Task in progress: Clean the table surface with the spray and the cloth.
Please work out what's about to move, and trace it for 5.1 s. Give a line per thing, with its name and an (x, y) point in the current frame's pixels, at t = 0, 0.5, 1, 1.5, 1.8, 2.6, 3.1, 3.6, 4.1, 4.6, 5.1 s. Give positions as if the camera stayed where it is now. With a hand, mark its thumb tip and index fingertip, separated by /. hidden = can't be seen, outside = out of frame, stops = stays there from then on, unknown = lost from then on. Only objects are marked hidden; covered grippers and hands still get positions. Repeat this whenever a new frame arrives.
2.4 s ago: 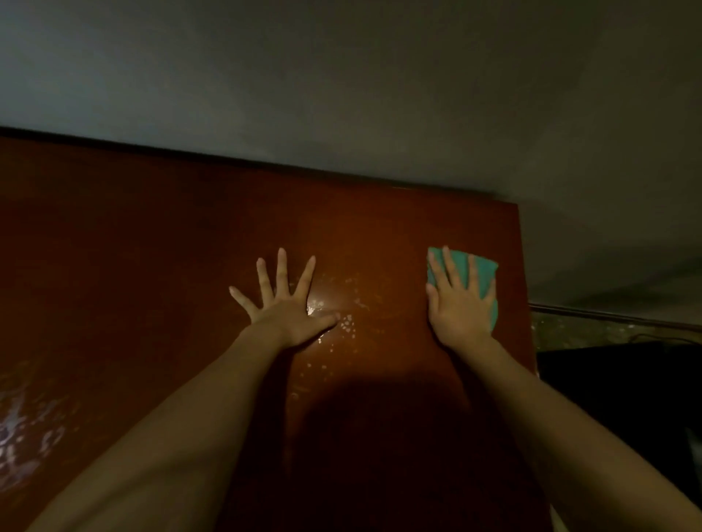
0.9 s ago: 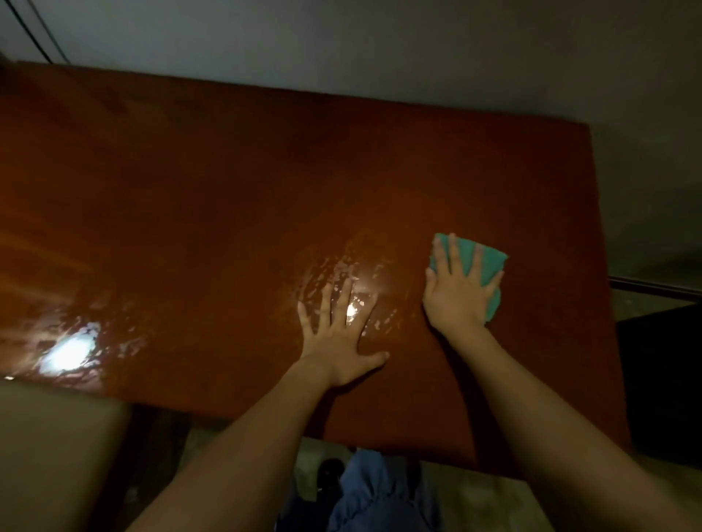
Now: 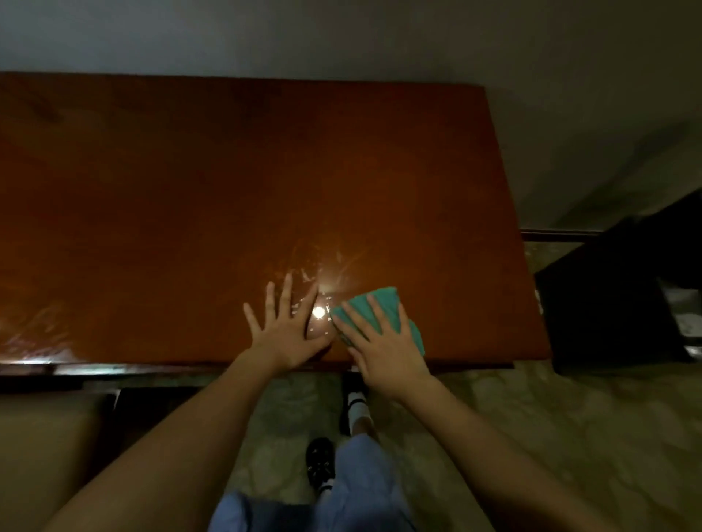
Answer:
teal cleaning cloth: (378, 320) (463, 290) (490, 212) (495, 172) (457, 179) (449, 138) (471, 96) (445, 101) (332, 115) (220, 101) (91, 84)
left hand: (339, 334)/(317, 282) (415, 320)/(390, 264) (433, 260)/(409, 213) (436, 205)/(412, 167) (441, 194)/(413, 158) (431, 170)/(409, 133) (431, 162)/(408, 124) (380, 145)/(358, 112) (227, 146)/(210, 133) (50, 146)/(42, 132) outside
right hand: (350, 349)/(338, 313) (429, 291)/(435, 256) (457, 211)/(465, 185) (469, 177)/(465, 157) (438, 195)/(427, 179) (434, 151)/(421, 146) (446, 97)/(447, 80) (419, 100)/(422, 81) (304, 118)/(306, 96) (192, 101)/(201, 80) (60, 90)/(64, 67)

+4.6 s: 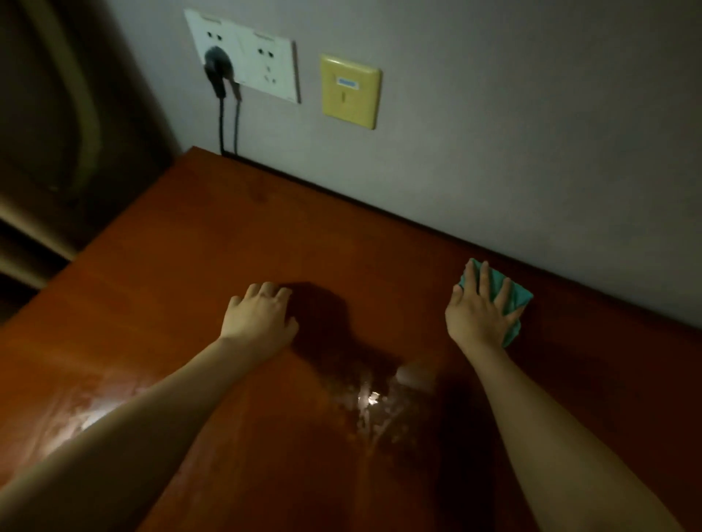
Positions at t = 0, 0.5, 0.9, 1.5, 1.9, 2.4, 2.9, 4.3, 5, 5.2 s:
teal cleaning cloth: (495, 298) (349, 221) (252, 187) (187, 194) (285, 213) (518, 284) outside (655, 392) (313, 257) (247, 235)
left hand: (300, 309)/(291, 277) (205, 267)/(201, 240) (154, 248)/(149, 225) (158, 264)/(147, 229) (246, 279)/(244, 250) (451, 333)/(446, 302) (674, 432)/(663, 393) (535, 400)/(524, 360) (231, 323)/(229, 286) (171, 309)/(167, 276)
right hand: (459, 285)/(474, 259) (315, 217)/(326, 192) (219, 188)/(227, 163) (156, 203)/(149, 178) (256, 218)/(256, 192) (488, 278)/(493, 252) outside (611, 372)/(625, 343) (275, 258)/(284, 228) (209, 237)/(216, 208)

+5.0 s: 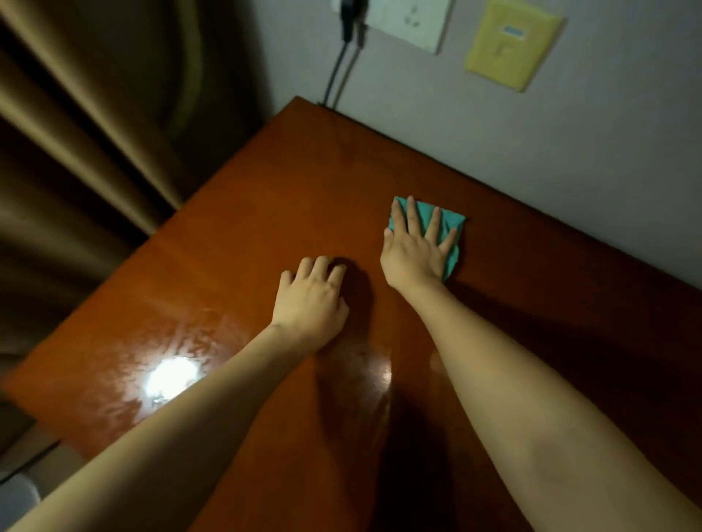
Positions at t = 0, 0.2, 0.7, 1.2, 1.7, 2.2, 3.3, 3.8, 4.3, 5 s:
teal cleaning cloth: (428, 230) (357, 198) (258, 166) (281, 217) (510, 295) outside outside outside (486, 321) (242, 223)
left hand: (346, 288)/(343, 250) (286, 266)/(281, 231) (213, 255)/(205, 223) (251, 286)/(242, 253) (446, 334)/(437, 295) (680, 426)/(665, 382) outside outside (392, 349)/(385, 311) (156, 306)/(147, 267)
right hand: (388, 226)/(398, 195) (319, 196)/(328, 165) (222, 170)/(223, 142) (246, 225)/(241, 190) (474, 291)/(477, 255) outside outside outside (442, 312)/(454, 274) (201, 228)/(207, 192)

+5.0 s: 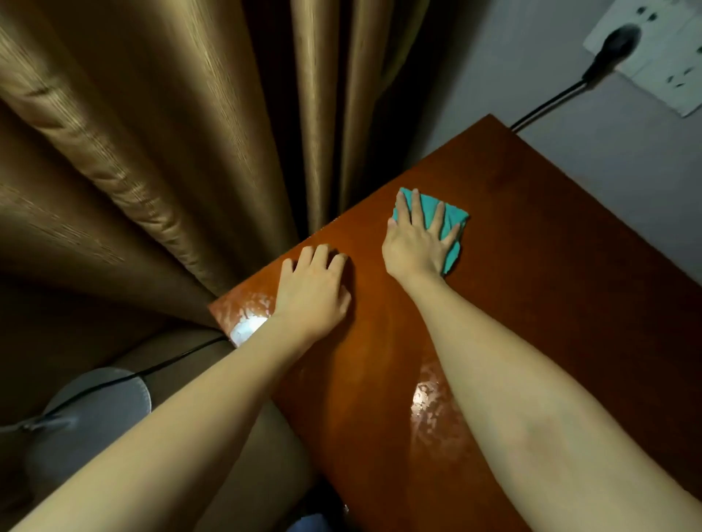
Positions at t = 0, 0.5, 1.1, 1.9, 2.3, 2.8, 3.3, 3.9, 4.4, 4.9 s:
teal cleaning cloth: (430, 225) (401, 230) (602, 381) outside outside outside outside (630, 432) (431, 256) (363, 265)
left hand: (349, 279)/(345, 241) (343, 284)/(339, 247) (531, 390)/(526, 346) outside outside outside outside (512, 393)/(507, 352) (318, 289)/(312, 256) (313, 301)/(308, 270)
right hand: (393, 219)/(404, 187) (365, 227)/(371, 194) (562, 363)/(576, 327) outside outside outside outside (582, 398)/(613, 369) (390, 246)/(408, 212) (324, 266)/(329, 227)

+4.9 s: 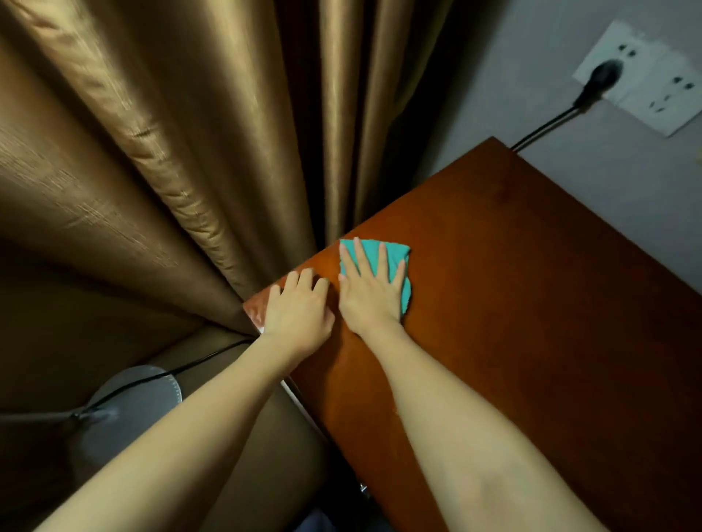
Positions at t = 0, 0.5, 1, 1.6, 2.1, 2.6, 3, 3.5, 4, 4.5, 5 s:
teal cleaning cloth: (376, 270) (581, 435) outside outside outside outside (584, 512) (391, 312) (324, 296) (465, 438) outside
left hand: (333, 300)/(328, 273) (511, 403)/(503, 363) outside outside outside outside (432, 460)/(429, 416) (295, 353)/(293, 318) (270, 329)/(265, 302) (442, 396)/(437, 361) outside
right hand: (342, 270)/(346, 236) (538, 419)/(558, 380) outside outside outside outside (533, 473)/(569, 442) (351, 301)/(369, 269) (284, 297)/(293, 259) (417, 425)/(436, 383) outside

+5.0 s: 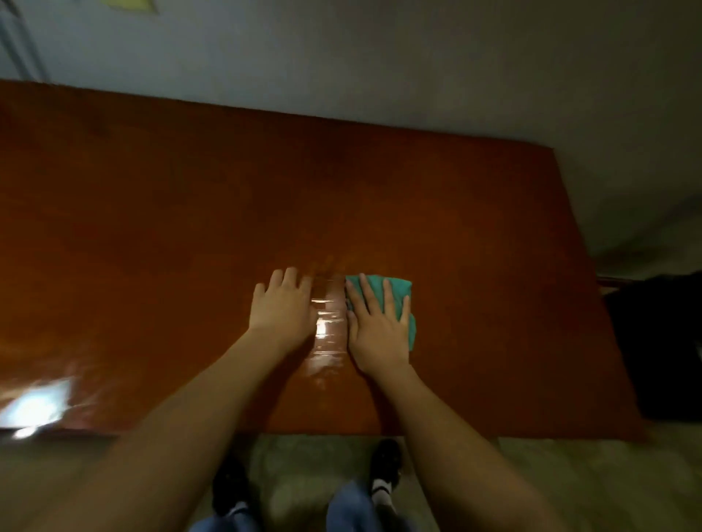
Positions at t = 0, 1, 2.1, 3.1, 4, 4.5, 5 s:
teal cleaning cloth: (381, 306) (614, 347) (51, 321) outside (522, 382) (620, 390) (631, 405)
left hand: (317, 297)/(311, 270) (523, 310)/(512, 284) outside outside (440, 342)/(427, 314) (557, 350)/(540, 320) (603, 335)/(589, 309)
right hand: (349, 307)/(350, 276) (580, 333)/(593, 308) (3, 342)/(2, 299) outside (493, 385)/(486, 344) (592, 389)/(580, 361) (631, 408)/(624, 377)

